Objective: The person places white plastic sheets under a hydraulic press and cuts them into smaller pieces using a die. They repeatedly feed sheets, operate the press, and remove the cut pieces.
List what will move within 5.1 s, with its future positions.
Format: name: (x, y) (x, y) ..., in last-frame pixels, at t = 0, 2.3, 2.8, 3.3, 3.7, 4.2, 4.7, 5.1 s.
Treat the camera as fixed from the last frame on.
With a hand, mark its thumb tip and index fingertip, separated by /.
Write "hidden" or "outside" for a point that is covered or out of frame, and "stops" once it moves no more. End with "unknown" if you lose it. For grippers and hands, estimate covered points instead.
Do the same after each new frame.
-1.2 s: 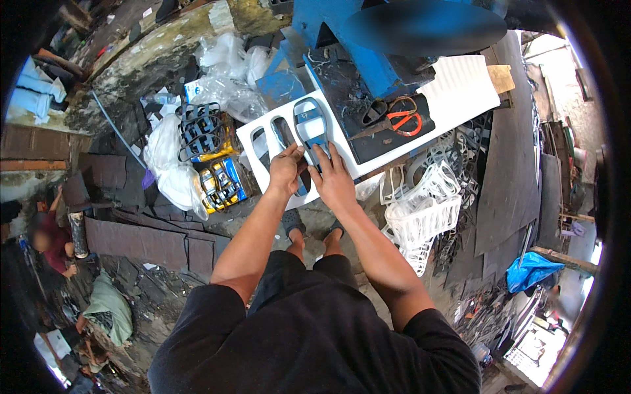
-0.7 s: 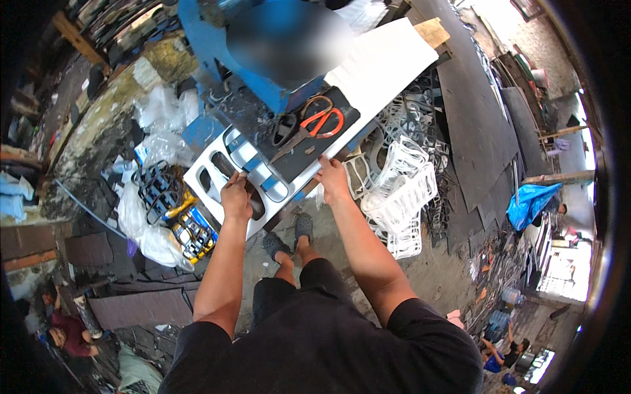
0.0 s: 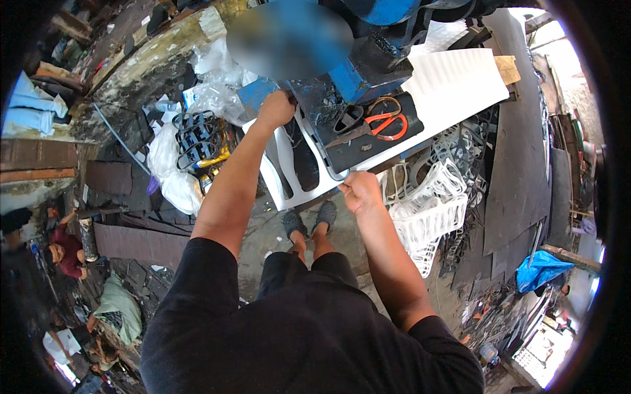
blue sole-shaped metal cutting die: (313, 144) hidden hidden (292, 154) (300, 149) (262, 165) (303, 155) (342, 165)
long white foam sheet stack with cutouts: (380, 159) (436, 107) (416, 97) (386, 132) (381, 151) (380, 158) (391, 155) (391, 155)
long dark press lever: hidden (477, 141) (497, 96) (513, 41) hidden hidden hidden hidden
white sole-shaped foam cutout: hidden hidden hidden hidden hidden (273, 165) (300, 159) (329, 194)
left hand: (293, 103)/(291, 100) (496, 176)/(497, 165) (326, 177)/(308, 157) (302, 190)/(292, 177) (308, 142)/(297, 137) (270, 141)/(285, 146) (271, 129)/(292, 139) (303, 163)/(264, 140)
right hand: (344, 174)/(347, 172) (462, 178)/(489, 182) unknown

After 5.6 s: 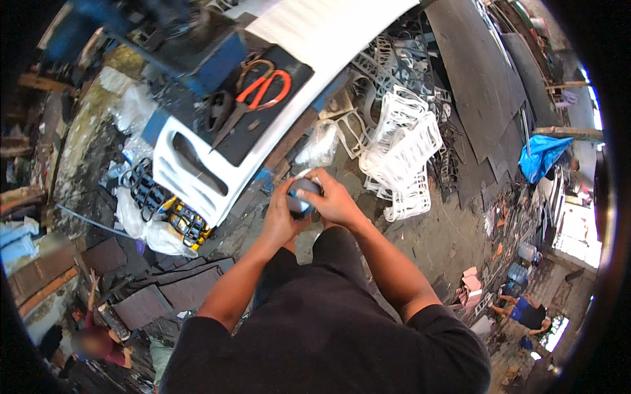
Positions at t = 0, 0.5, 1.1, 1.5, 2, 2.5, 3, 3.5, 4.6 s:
blue sole-shaped metal cutting die: (302, 195) (324, 184) (320, 169) (310, 172) (309, 167) (321, 173) (377, 123) (293, 176) (201, 163)
long white foam sheet stack with cutouts: (276, 133) (276, 133) (276, 133) (276, 133) (276, 133) (276, 133) (290, 120) (295, 124) (294, 132)
white sole-shaped foam cutout: (299, 200) (360, 134) (330, 131) (328, 133) (328, 133) hidden hidden hidden hidden
left hand: (309, 217)/(291, 180) (335, 184)/(322, 153) (316, 177)/(317, 158) (309, 182)/(304, 162) (311, 179)/(303, 156) (330, 175)/(312, 163) (216, 186)/(206, 181) (214, 162)/(205, 158) (211, 182)/(210, 171)
right hand: (312, 190)/(311, 178) (366, 147)/(372, 140) (325, 143)/(330, 136) (337, 140)/(342, 140) (341, 145)/(345, 138) (332, 174)/(326, 185) (395, 141)/(372, 136) (314, 234)/(308, 171) (218, 196)/(208, 166)

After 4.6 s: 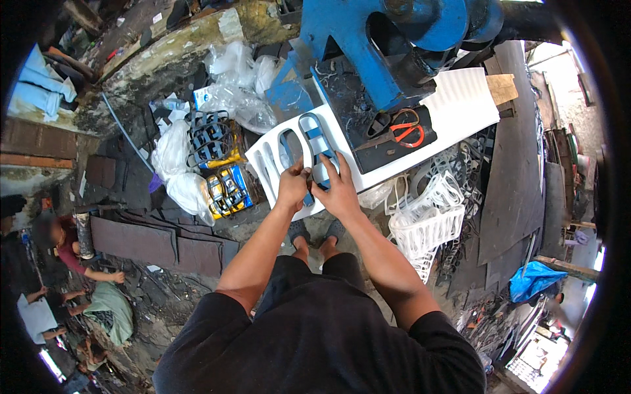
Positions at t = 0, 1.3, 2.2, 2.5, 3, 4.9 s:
blue sole-shaped metal cutting die: (318, 150) hidden (348, 158) (352, 156) (344, 152) hidden
long white foam sheet stack with cutouts: (389, 169) (399, 162) (399, 166) (400, 165) (397, 162) (472, 110)
left hand: (310, 169)/(309, 160) (311, 115)/(308, 106) (320, 114)/(322, 105) (328, 112)/(327, 99) (324, 102)/(325, 99) unknown
right hand: (315, 185)/(324, 156) (422, 155)/(416, 157) (357, 182)/(362, 173) (342, 177)/(365, 167) (352, 181)/(373, 166) unknown

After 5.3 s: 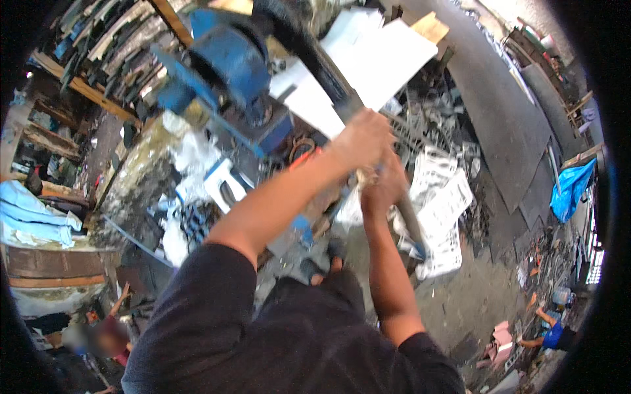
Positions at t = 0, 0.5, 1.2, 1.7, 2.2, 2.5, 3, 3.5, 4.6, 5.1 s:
blue sole-shaped metal cutting die: hidden hidden hidden (271, 216) (257, 225) (246, 228) (246, 259) (277, 241) (354, 233) (341, 237)
long white foam sheet stack with cutouts: (325, 108) (325, 108) (337, 118) (331, 186) (324, 192) (324, 187) (331, 183) (330, 174) stops
white sole-shaped foam cutout: hidden hidden hidden (268, 213) (264, 222) (255, 225) (240, 229) (282, 244) (367, 225) (363, 208)
left hand: (406, 142)/(398, 136) (423, 112)/(412, 90) (290, 219)/(282, 211) (288, 224)/(263, 222) (268, 233)/(257, 225) (261, 235)/(252, 226) (241, 245)/(244, 236) (281, 269)/(266, 247) (364, 243)/(347, 224) (352, 243)/(337, 233)
right hand: (386, 157)/(414, 150) (478, 72)/(494, 50) (317, 161)/(325, 156) (302, 219)/(306, 211) (296, 224)/(297, 218) (291, 218)/(291, 213) (298, 213)/(301, 209) (258, 225)/(280, 194) (377, 220)/(384, 210) (365, 203)/(371, 193)

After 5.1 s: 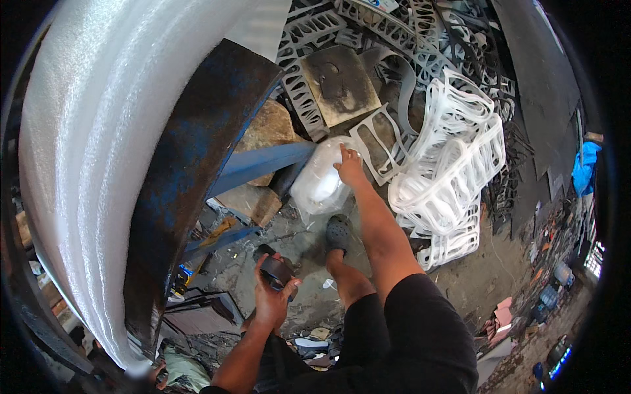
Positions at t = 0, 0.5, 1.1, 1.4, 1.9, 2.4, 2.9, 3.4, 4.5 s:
blue sole-shaped metal cutting die: (275, 270) (291, 330) hidden hidden (83, 309) (86, 313) (107, 283) (157, 290) (111, 287)
long white foam sheet stack with cutouts: (99, 148) (99, 148) (228, 186) (187, 244) (152, 302) (157, 309) (171, 243) (194, 216) (144, 298)
left hand: (296, 282)/(268, 260) (306, 376)/(261, 354) (114, 254)/(121, 235) (101, 283)/(107, 281) (106, 316)/(109, 310) (107, 312)/(110, 306) (98, 308)/(100, 303) (122, 287)/(114, 269) (87, 277)/(95, 267)
right hand: (334, 163)/(344, 144) (325, 310)/(298, 295) unknown

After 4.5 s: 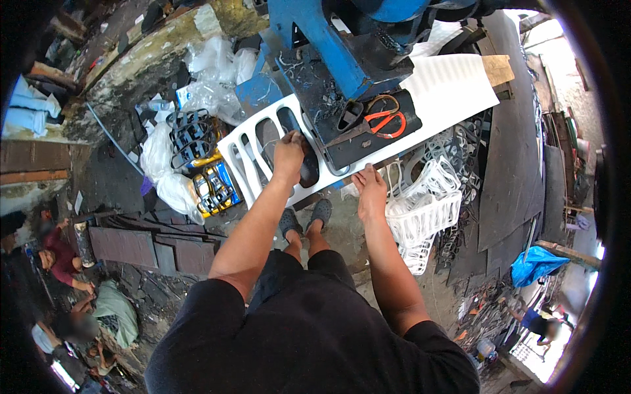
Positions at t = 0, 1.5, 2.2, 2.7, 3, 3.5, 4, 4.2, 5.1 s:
blue sole-shaped metal cutting die: (319, 148) hidden hidden hidden hidden (291, 154) (273, 159) (265, 166) (345, 202)
long white foam sheet stack with cutouts: (375, 158) (462, 119) (462, 119) (417, 99) (381, 150) (373, 160) (370, 158) (370, 157) (370, 143)
white sole-shaped foam cutout: hidden hidden hidden hidden hidden hidden (284, 160) (268, 158) (352, 199)

